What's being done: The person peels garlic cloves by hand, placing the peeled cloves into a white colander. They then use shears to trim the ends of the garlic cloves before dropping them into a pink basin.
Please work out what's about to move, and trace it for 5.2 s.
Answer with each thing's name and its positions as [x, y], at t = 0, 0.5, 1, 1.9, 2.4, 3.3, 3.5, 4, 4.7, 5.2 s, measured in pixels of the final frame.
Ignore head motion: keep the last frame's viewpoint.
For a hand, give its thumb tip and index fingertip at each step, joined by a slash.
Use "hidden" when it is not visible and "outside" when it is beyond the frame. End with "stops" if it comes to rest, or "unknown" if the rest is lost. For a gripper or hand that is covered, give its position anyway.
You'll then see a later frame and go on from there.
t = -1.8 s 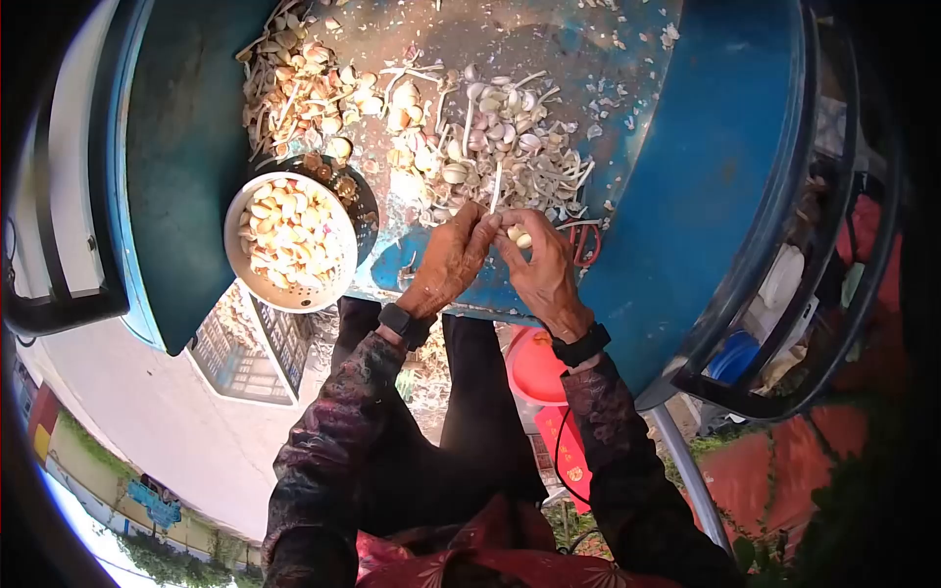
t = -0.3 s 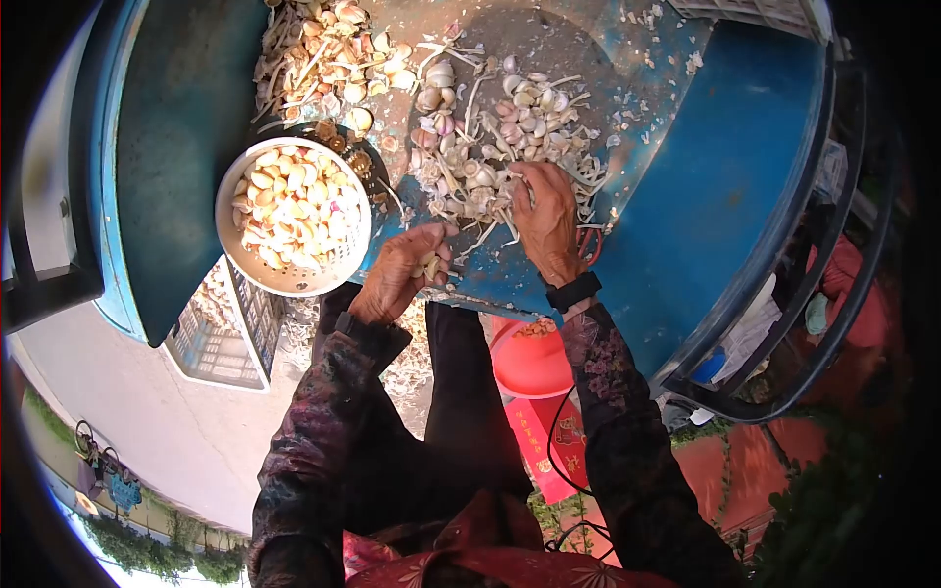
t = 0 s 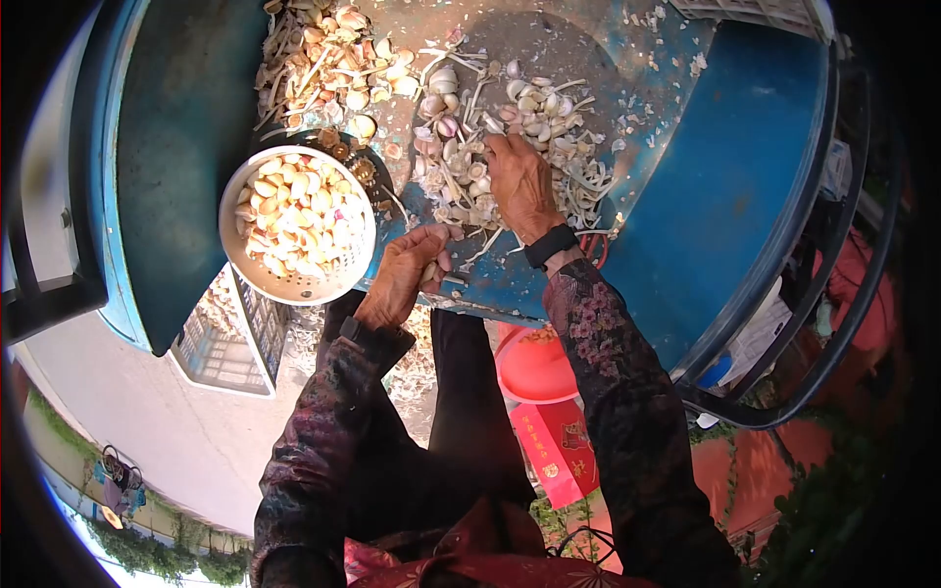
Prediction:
handful of garlic cloves: [434, 269] [431, 270] [450, 286] [427, 273] [448, 297] [427, 280] [432, 281] [452, 287] [490, 316] [475, 323]
left hand: [444, 231]/[460, 239] [438, 229]/[453, 236] [463, 250]/[467, 263] [434, 240]/[448, 243] [455, 272]/[462, 282] [419, 249]/[444, 255] [421, 249]/[450, 255] [446, 252]/[479, 260] [499, 283]/[516, 290] [486, 301]/[490, 306]
right hand: [492, 158]/[495, 140] [480, 152]/[483, 134] [474, 273]/[471, 260] [486, 197]/[491, 183] [468, 280]/[464, 269] [496, 260]/[500, 245] [476, 293]/[481, 272] [505, 305]/[508, 289] [512, 324]/[522, 305] [442, 365]/[457, 330]

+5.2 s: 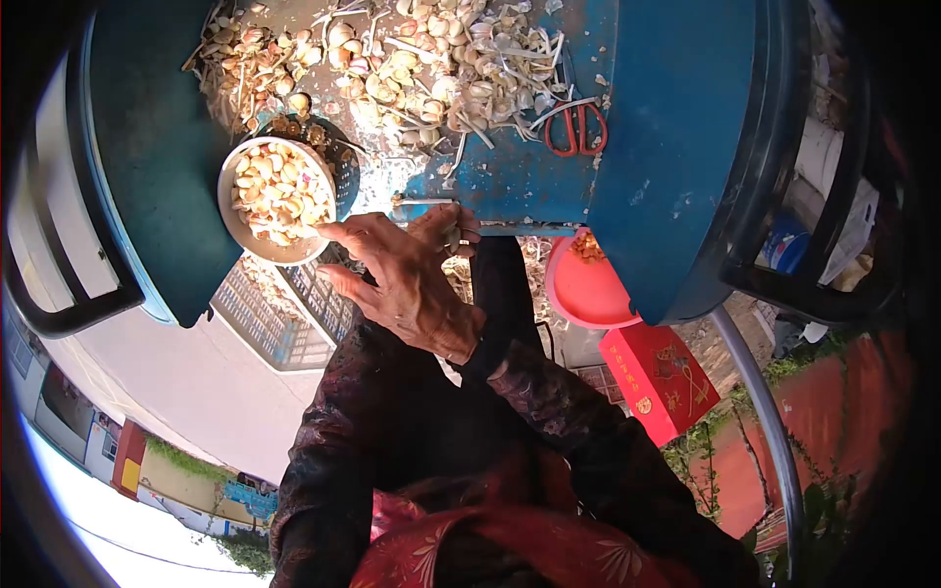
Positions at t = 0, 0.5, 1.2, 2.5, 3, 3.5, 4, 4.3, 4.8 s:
handful of garlic cloves: hidden hidden hidden hidden hidden hidden hidden [351, 152] [359, 192]
left hand: [455, 208]/[469, 214] [569, 300]/[573, 276] [403, 183]/[422, 187] [387, 91]/[410, 98] [366, 131]/[387, 128] [375, 162]/[392, 157] [355, 169]/[375, 160] [331, 144]/[361, 136] [371, 206]/[395, 209]
right hand: [347, 270]/[344, 230] [489, 246]/[483, 225] [493, 45]/[488, 29] [443, 86]/[452, 70] [419, 89]/[417, 75] [360, 88]/[359, 77] [383, 95]/[378, 73] [339, 122]/[342, 101] [200, 30]/[195, 17]

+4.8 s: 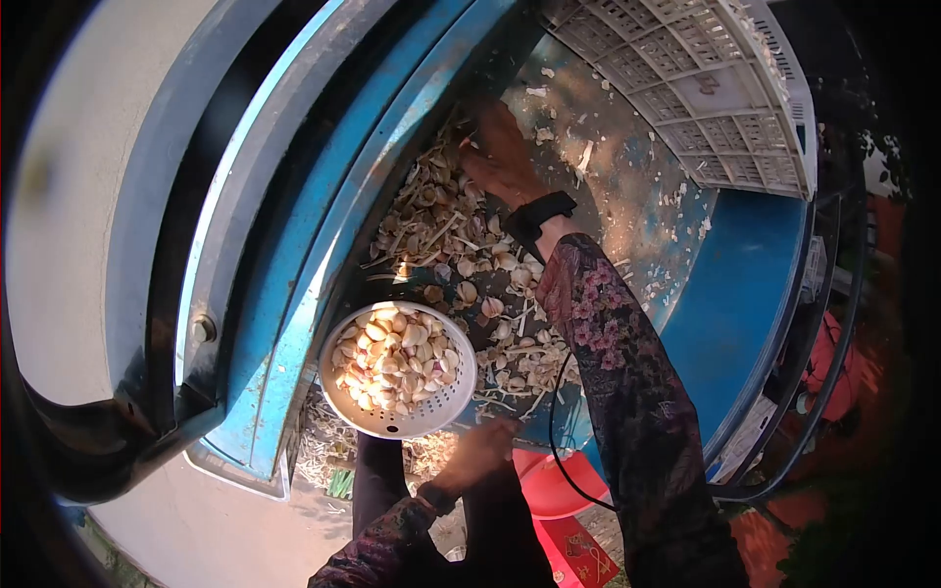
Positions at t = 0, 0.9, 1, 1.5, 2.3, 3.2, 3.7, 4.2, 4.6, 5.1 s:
handful of garlic cloves: [506, 411] [480, 458] [486, 461] [505, 462] hidden [515, 421] [493, 401] [514, 425] [514, 424] [510, 406]
left hand: [511, 425]/[519, 431] [485, 439]/[491, 435] [494, 440]/[500, 437] [512, 440]/[521, 437] [506, 362]/[517, 374] [513, 397]/[527, 403] [481, 381]/[504, 375] [521, 408]/[530, 405] [525, 410]/[532, 408] [502, 370]/[525, 374]
right hand: [464, 137]/[468, 113] [545, 325]/[539, 305] [522, 273]/[514, 257] [462, 279]/[463, 265] [528, 353]/[521, 337] [496, 294]/[494, 280] [510, 332]/[508, 308] [540, 281]/[537, 270] [505, 298]/[497, 283] [503, 305]/[501, 291]

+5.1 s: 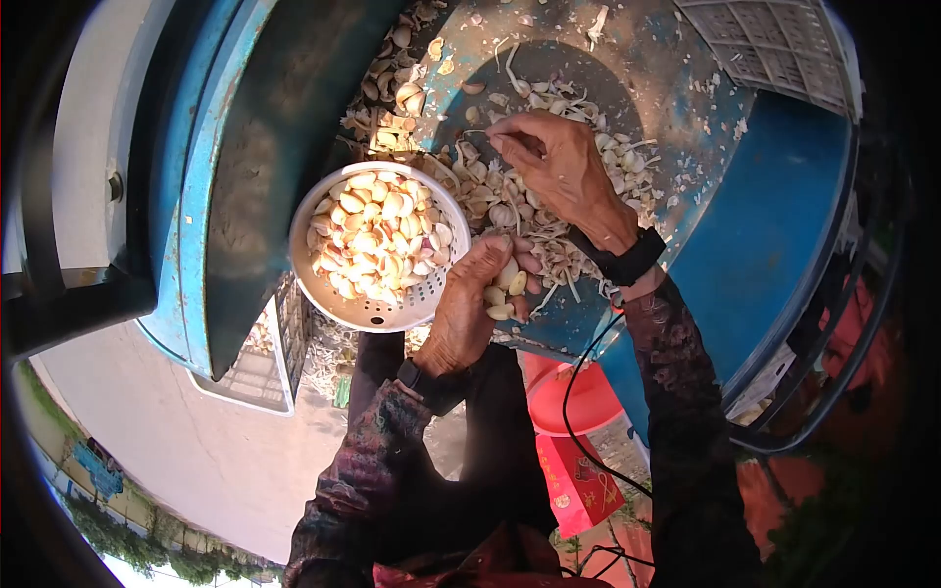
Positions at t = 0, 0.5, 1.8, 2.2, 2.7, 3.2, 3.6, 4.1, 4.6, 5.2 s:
handful of garlic cloves: [506, 288] [507, 295] [523, 287] [532, 299] [543, 313] hidden hidden hidden hidden [507, 311]
left hand: [495, 240]/[526, 249] [493, 248]/[529, 268] [546, 268]/[551, 267] [546, 277]/[549, 278] [553, 277]/[556, 292] [551, 279]/[553, 289] [547, 286]/[549, 297] [539, 283]/[543, 289] [510, 255]/[517, 266] [507, 273]/[527, 290]
right hand: [496, 160]/[495, 144] [544, 226]/[538, 202] [554, 281]/[549, 252] [559, 285]/[556, 263] [569, 289]/[564, 270] [565, 277]/[565, 262] [558, 288]/[556, 273] [544, 288]/[542, 277] [561, 266]/[558, 263] [522, 172]/[521, 159]

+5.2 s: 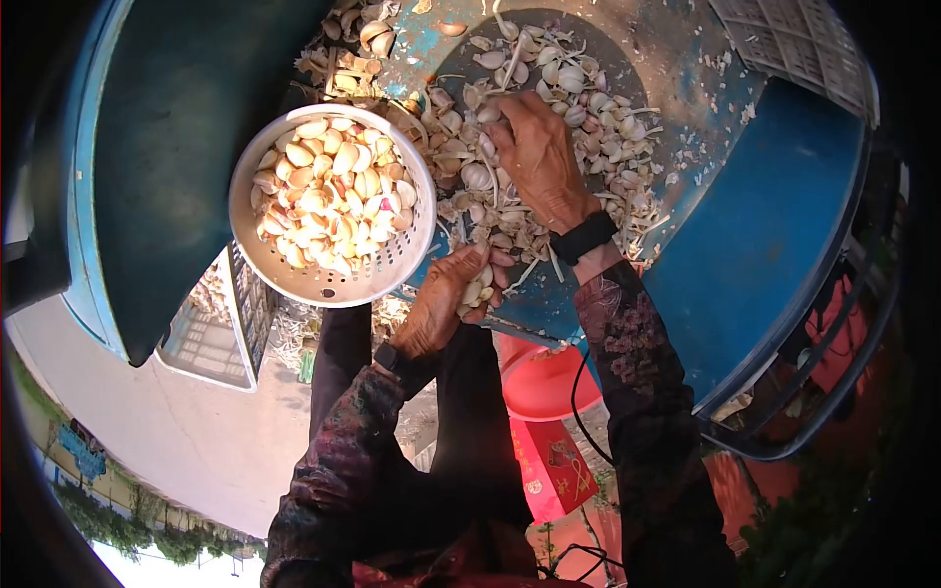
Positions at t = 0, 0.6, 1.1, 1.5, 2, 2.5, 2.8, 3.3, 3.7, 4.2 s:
handful of garlic cloves: [478, 288] [464, 319] [479, 337] [488, 339] [509, 345] [488, 347] [465, 349] [459, 337] [468, 336] [571, 399]
left hand: [480, 243]/[503, 264] [474, 285]/[494, 281] [486, 292]/[503, 312] [496, 301]/[507, 315] [514, 310]/[528, 319] [491, 312]/[504, 321] [467, 312]/[482, 321] [462, 301]/[479, 309] [470, 302]/[491, 307] [568, 410]/[558, 388]
right hand: [504, 124]/[503, 110] [486, 118]/[487, 96] [594, 264]/[598, 246] [600, 254]/[604, 241] [589, 235]/[594, 227] [591, 235]/[595, 220] [577, 221]/[586, 210] [570, 304]/[558, 284] outside [630, 567]/[627, 565]

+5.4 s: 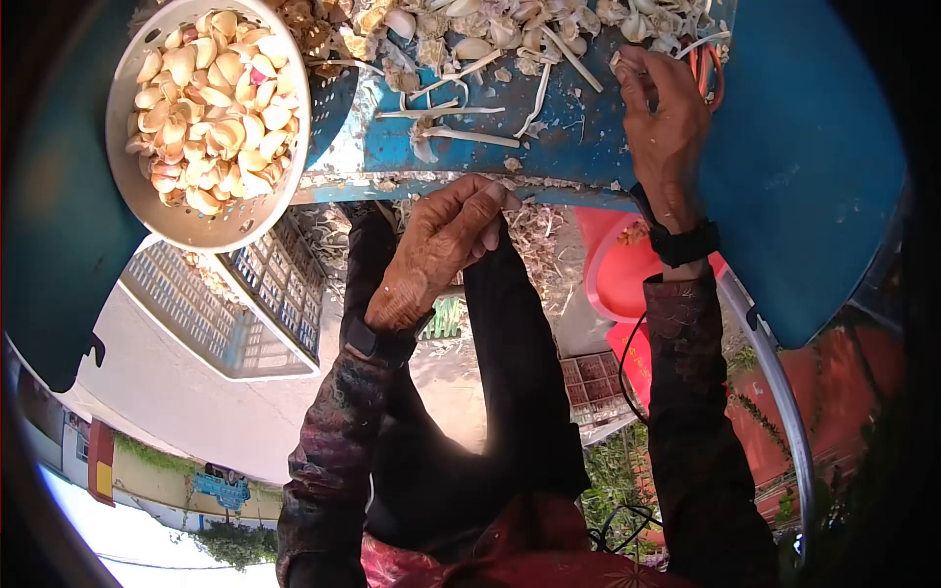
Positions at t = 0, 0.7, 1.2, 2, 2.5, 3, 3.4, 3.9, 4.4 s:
white colander of garlic cloves: [207, 121] [207, 121] [207, 121] [195, 126] [248, 223] [229, 245] [210, 265] [210, 265] [303, 239]
pile of garlic cloves, skins and stems: [507, 26] [507, 26] [507, 26] [507, 26] [507, 26] [507, 26] outside outside outside
left hand: [498, 191]/[514, 216] [504, 265]/[514, 249] [504, 344]/[497, 327] [211, 225]/[198, 216] [238, 310]/[234, 278] [233, 335]/[200, 287] [225, 345]/[215, 311] [229, 347]/[212, 312] [264, 316]/[275, 296]
right hand: [629, 77]/[630, 56] [565, 190]/[565, 166] [550, 303]/[548, 301] [404, 46]/[397, 8] unknown

